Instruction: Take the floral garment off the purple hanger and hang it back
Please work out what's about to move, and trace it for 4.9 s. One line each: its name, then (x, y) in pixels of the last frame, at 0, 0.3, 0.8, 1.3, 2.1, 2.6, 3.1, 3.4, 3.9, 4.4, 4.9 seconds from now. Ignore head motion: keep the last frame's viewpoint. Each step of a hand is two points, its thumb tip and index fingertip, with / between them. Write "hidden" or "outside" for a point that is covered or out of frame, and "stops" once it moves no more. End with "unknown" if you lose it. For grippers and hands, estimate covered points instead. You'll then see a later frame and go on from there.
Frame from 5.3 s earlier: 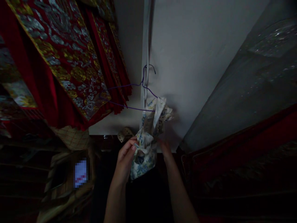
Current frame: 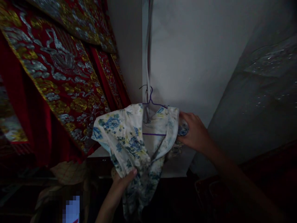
white and blue floral garment: (139, 152) (149, 161) (151, 155) (148, 152) (147, 146) (147, 155) (158, 145) (154, 144) (157, 146) (156, 146) (160, 149)
purple wire hanger: (149, 115) (153, 119) stops
left hand: (135, 168)/(132, 159) (145, 185)/(139, 172) (158, 184)/(150, 173) (160, 183)/(152, 173) (157, 185)/(152, 174) (123, 178)/(118, 176) unknown
right hand: (175, 133)/(176, 112) (180, 150)/(181, 134) (168, 172)/(170, 180) (166, 174)/(165, 178) (161, 173)/(161, 177) (160, 177)/(161, 186) (147, 183)/(146, 193) (147, 185)/(144, 197) (155, 163)/(153, 172) (163, 125)/(162, 133) (165, 130)/(166, 139)

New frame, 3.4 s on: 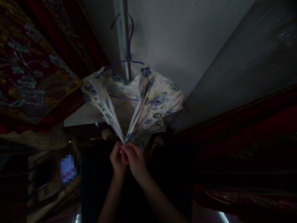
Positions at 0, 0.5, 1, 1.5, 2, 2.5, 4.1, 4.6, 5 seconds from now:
white and blue floral garment: (135, 107) (137, 108) (134, 109) (135, 110) (127, 105) (132, 110) (148, 169) (135, 179) (131, 138)
left hand: (126, 149)/(126, 153) (135, 148)/(134, 153) (147, 146)/(145, 150) (141, 91)/(141, 88) (85, 67)/(80, 71) (86, 113)/(88, 116) (152, 168)/(153, 169) (125, 144)/(140, 143) (114, 141)/(114, 142)
right hand: (124, 145)/(122, 153) (132, 126)/(130, 133) (140, 79)/(138, 90) (142, 86)/(142, 97) (140, 104)/(140, 111) (137, 127)/(136, 134) (158, 137)/(147, 143) (123, 168)/(126, 162) (143, 107)/(140, 88)

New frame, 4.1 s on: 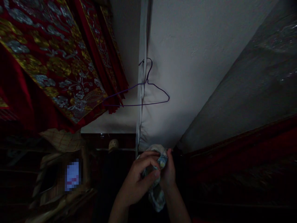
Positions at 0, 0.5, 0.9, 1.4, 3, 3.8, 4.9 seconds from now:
white and blue floral garment: (157, 177) (145, 182) (142, 147) (144, 139) (152, 138) (144, 134) (115, 163)
purple wire hanger: (143, 93) (143, 93) (143, 93) (143, 93) (148, 95) (147, 90) (121, 126)
left hand: (161, 173)/(162, 176) (139, 148)/(150, 152) (126, 148)/(125, 150) (122, 140)/(122, 146) (115, 95)/(114, 93) (118, 95)/(120, 98) (123, 129)/(119, 126)
right hand: (167, 148)/(156, 154) (136, 169)/(138, 166) (154, 121)/(153, 105) (156, 115)/(153, 103) (195, 121)/(187, 116) (188, 100)/(180, 104) (146, 142)/(142, 128)

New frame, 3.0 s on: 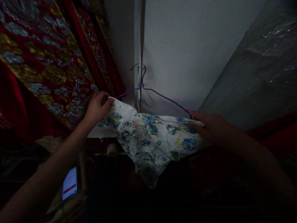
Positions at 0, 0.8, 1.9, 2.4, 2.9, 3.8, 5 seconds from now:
white and blue floral garment: (148, 141) (141, 138) (110, 169) (128, 146) (142, 134) (127, 133) (140, 126)
purple wire hanger: (143, 99) (142, 94) (117, 131) (118, 112) (137, 97) (140, 100) (140, 100)
left hand: (111, 99)/(110, 97) (114, 100)/(116, 102) (117, 134)/(115, 131) (103, 106)/(104, 101) (129, 119)/(126, 117) (127, 149)/(130, 144) (142, 144)/(144, 143)
right hand: (190, 123)/(182, 118) (182, 103)/(175, 107) (142, 146)/(139, 132) (160, 96)/(159, 102) (181, 98)/(179, 104) (141, 148)/(140, 156) (144, 104)/(141, 110)

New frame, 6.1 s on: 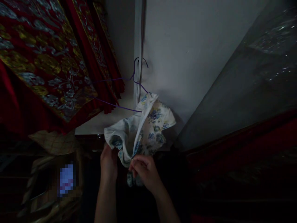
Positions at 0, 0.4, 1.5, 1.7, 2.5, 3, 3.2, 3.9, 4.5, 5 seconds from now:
white and blue floral garment: (142, 133) (142, 146) (131, 143) (132, 142) (126, 138) (125, 142) (126, 141) (134, 140) (133, 133) (145, 123)
purple wire hanger: (130, 93) (130, 93) (130, 93) (130, 93) (130, 93) (130, 93) (130, 93) (130, 93) (142, 92) (137, 86)
right hand: (131, 160)/(131, 171) (150, 149)/(142, 152) (150, 112)/(148, 112) (155, 115)/(152, 117) (151, 114)/(149, 116) (155, 114)/(155, 116) (156, 114)/(156, 116) (156, 117)/(158, 119) (164, 114)/(161, 98) (176, 96)/(175, 102)

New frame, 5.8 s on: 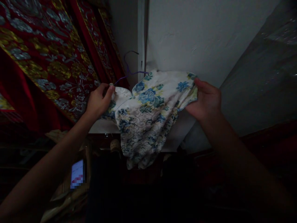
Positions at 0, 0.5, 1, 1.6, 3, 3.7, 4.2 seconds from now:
white and blue floral garment: (148, 116) (102, 169) (136, 133) (139, 130) (146, 123) (139, 124) (146, 124)
purple wire hanger: (131, 77) (100, 125) (150, 94) (147, 94) stops
left hand: (113, 87)/(112, 90) (106, 89)/(127, 108) (112, 109)/(123, 119) (122, 141)/(123, 138) (148, 154)/(149, 149) (144, 152)/(146, 153) (146, 154)/(148, 156)
right hand: (191, 78)/(176, 81) (136, 134)/(137, 107) (167, 111)/(173, 94) (163, 127)/(167, 116) (149, 152)/(149, 159) (146, 149)/(145, 154) (150, 130)/(147, 133)

